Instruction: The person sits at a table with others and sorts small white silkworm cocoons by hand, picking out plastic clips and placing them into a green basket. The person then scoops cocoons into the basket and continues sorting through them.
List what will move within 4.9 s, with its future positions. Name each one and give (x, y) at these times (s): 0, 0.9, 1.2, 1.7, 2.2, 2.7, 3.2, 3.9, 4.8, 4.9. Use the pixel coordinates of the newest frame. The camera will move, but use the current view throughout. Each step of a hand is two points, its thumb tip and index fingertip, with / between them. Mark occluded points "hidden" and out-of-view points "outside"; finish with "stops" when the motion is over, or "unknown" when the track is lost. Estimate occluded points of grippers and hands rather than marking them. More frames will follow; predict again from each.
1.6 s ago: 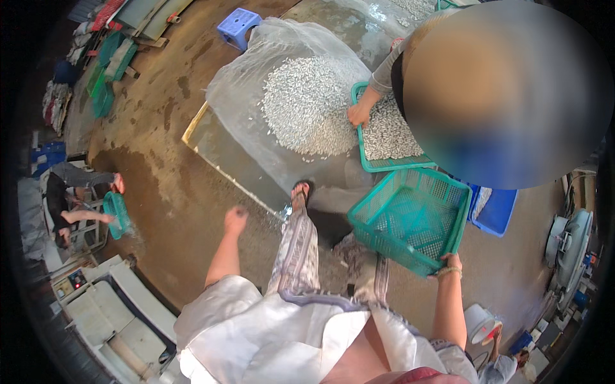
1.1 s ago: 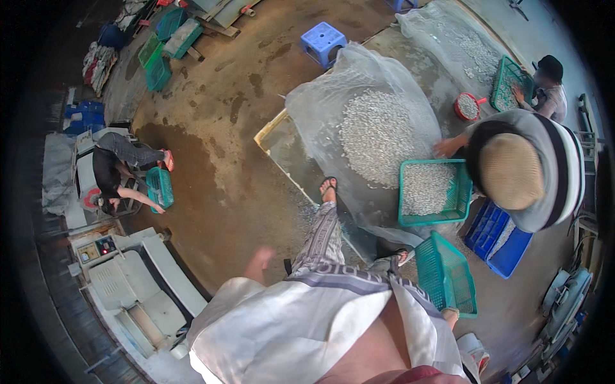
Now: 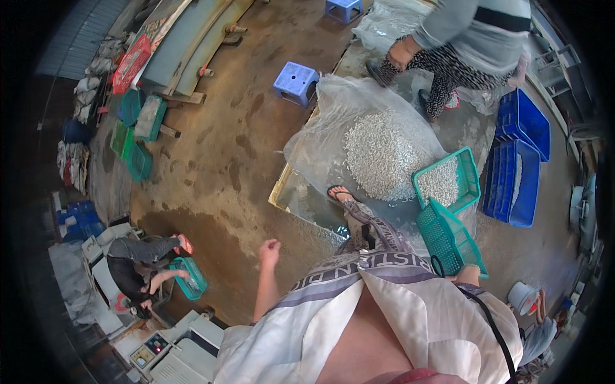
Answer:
green plastic basket: (452, 240) (422, 237) (406, 234) (349, 234) (339, 220) (323, 227) (327, 227) (366, 220) (326, 209) (322, 208)
blue plastic stool: (296, 83) (296, 83) (296, 83) (296, 83) (296, 83) (296, 83) (303, 72) (283, 87) hidden hidden
left hand: (278, 243)/(275, 241) (277, 133)/(274, 130) (246, 152)/(245, 153) (324, 48)/(323, 49) (302, 54)/(299, 53) (306, 60)/(305, 58) (326, 67)/(326, 63) (301, 90)/(298, 89) (442, 100)/(441, 101) (442, 99)/(442, 100)
right hand: (458, 274)/(463, 274) (424, 265)/(429, 267) (389, 261)/(395, 267) (326, 245)/(316, 244) (300, 238)/(293, 249) (284, 250)/(290, 262) (288, 233)/(289, 246) (335, 207)/(335, 216) (295, 196)/(292, 202) (290, 195)/(288, 201)

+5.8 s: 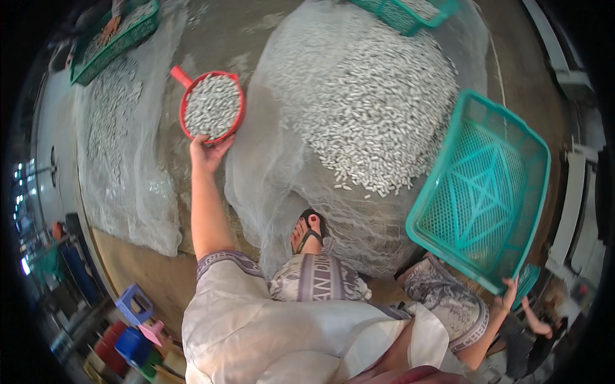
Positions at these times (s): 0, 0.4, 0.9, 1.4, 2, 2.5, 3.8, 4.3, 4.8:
green plastic basket: (480, 190) (468, 200) (461, 195) (461, 200) (451, 200) (439, 203) (427, 206) (427, 206) (443, 217)
red plastic scoop: (212, 107) (214, 107) (216, 104) (305, 109) (448, 162) (440, 166) (264, 71) (251, 76) (251, 76)
small white plastic clip: hidden hidden hidden hidden hidden hidden (416, 192) (421, 184) (458, 226)
batch of white cocoons: (212, 107) (213, 107) (216, 103) (304, 110) (432, 196) (423, 199) stops
left hand: (209, 136)/(215, 126) (215, 138)/(218, 126) (218, 135)/(218, 127) (279, 159)/(278, 120) (438, 180)/(458, 165) (434, 191)/(454, 162) (254, 70)/(238, 88) (416, 201)/(424, 193) (472, 190)/(480, 180)
right hand: (506, 281)/(513, 268) (486, 288)/(497, 270) (479, 274)/(487, 258) (479, 274)/(486, 259) (451, 260)/(444, 260) (441, 261)/(433, 251) (463, 250)/(467, 242) (464, 249)/(469, 241) (469, 222)/(462, 214)

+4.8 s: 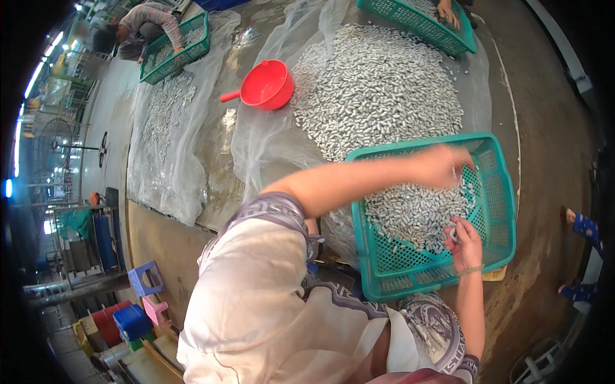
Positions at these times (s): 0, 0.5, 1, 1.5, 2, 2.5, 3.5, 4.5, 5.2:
green plastic basket: (431, 217) (434, 223) (435, 223) (426, 219) (426, 215) (427, 213) (427, 212) (434, 215) (420, 210)
batch of white cocoons: (418, 209) (418, 209) (418, 209) (418, 209) (424, 204) (415, 204) (414, 199) (420, 192) (414, 193)
left hand: (455, 179)/(465, 169) (367, 120)/(347, 127) (381, 62)/(380, 67) (363, 145)/(381, 142) (428, 191)/(441, 177) (447, 219)/(458, 201) (435, 242)/(454, 232) (395, 238)/(417, 230) (333, 168)/(339, 148)
right hand: (461, 223)/(455, 216) (488, 266)/(484, 274) (470, 275)/(473, 271) (468, 273)/(471, 270) (468, 270)/(471, 267) (473, 259)/(471, 259) (471, 254)/(471, 256) (475, 250)/(473, 254) (509, 222)/(505, 221)

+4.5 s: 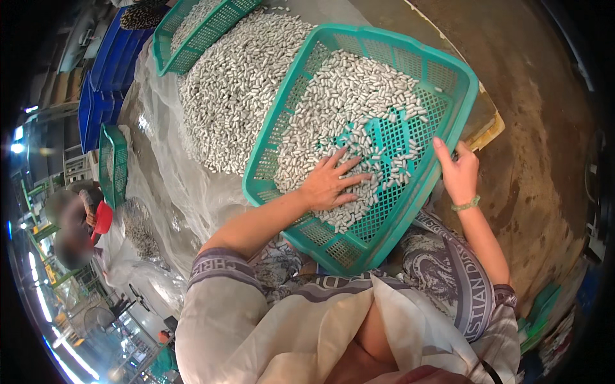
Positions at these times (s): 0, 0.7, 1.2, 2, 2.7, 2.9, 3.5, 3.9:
green plastic basket: (361, 146) (358, 146) (340, 158) (347, 155) (349, 149) stops
batch of white cocoons: (346, 130) (340, 136) (331, 144) (343, 145) (342, 139) stops
left hand: (354, 193)/(366, 170) (258, 185)/(248, 166) (235, 132)/(236, 114) (339, 146)/(337, 127) (363, 203)/(372, 180) (397, 157)/(403, 129) (377, 132)/(378, 99) (369, 173)/(366, 146)
right hand: (435, 140)/(440, 143) (459, 71)/(455, 72) (467, 139)/(469, 140) (467, 137)/(475, 139) (464, 134)/(473, 136) (464, 136)/(474, 137) (463, 133)/(475, 134) (465, 130)/(477, 131)

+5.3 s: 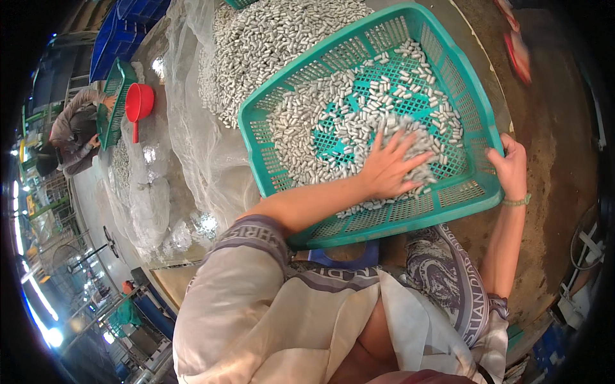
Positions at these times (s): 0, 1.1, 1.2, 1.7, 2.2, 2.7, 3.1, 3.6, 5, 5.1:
left hand: (419, 182)/(428, 153) (322, 141)/(317, 112) (298, 117)/(276, 103) (304, 106)/(280, 101) (308, 116)/(287, 109) (320, 142)/(297, 126) (356, 172)/(353, 134) (369, 131)/(377, 105) (397, 195)/(416, 178) (412, 146)/(426, 127)

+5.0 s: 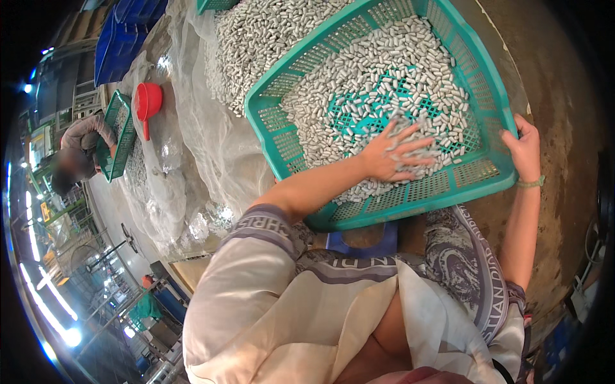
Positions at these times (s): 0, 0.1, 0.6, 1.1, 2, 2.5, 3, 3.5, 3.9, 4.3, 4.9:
green plastic basket: (382, 113) (381, 113) (382, 111) (383, 109) (378, 103) (376, 104) (373, 106) (376, 103) (381, 101) (376, 100) (370, 107)
batch of white cocoons: (375, 108) (376, 107) (372, 103) (370, 102) (368, 115) (371, 124) (356, 128) (360, 122) (370, 122) (358, 125) (359, 131)
left hand: (414, 179)/(432, 160) (427, 128)/(440, 107) (424, 170)/(442, 146) (371, 181)/(390, 159) (428, 52)/(415, 23) (427, 68)/(422, 40) (400, 178)/(411, 147) (389, 153)/(392, 114) (397, 79)/(386, 45) (428, 81)/(412, 46) (331, 140)/(330, 106)
right hand: (504, 131)/(512, 137) (505, 134)/(513, 140) (505, 131)/(515, 137) (503, 130)/(513, 134) (505, 129)/(517, 135) (509, 125)/(523, 130) (508, 125)/(519, 129) (509, 129)/(519, 133) (510, 132)/(519, 136) (511, 129)/(521, 132) (505, 123)/(513, 128)

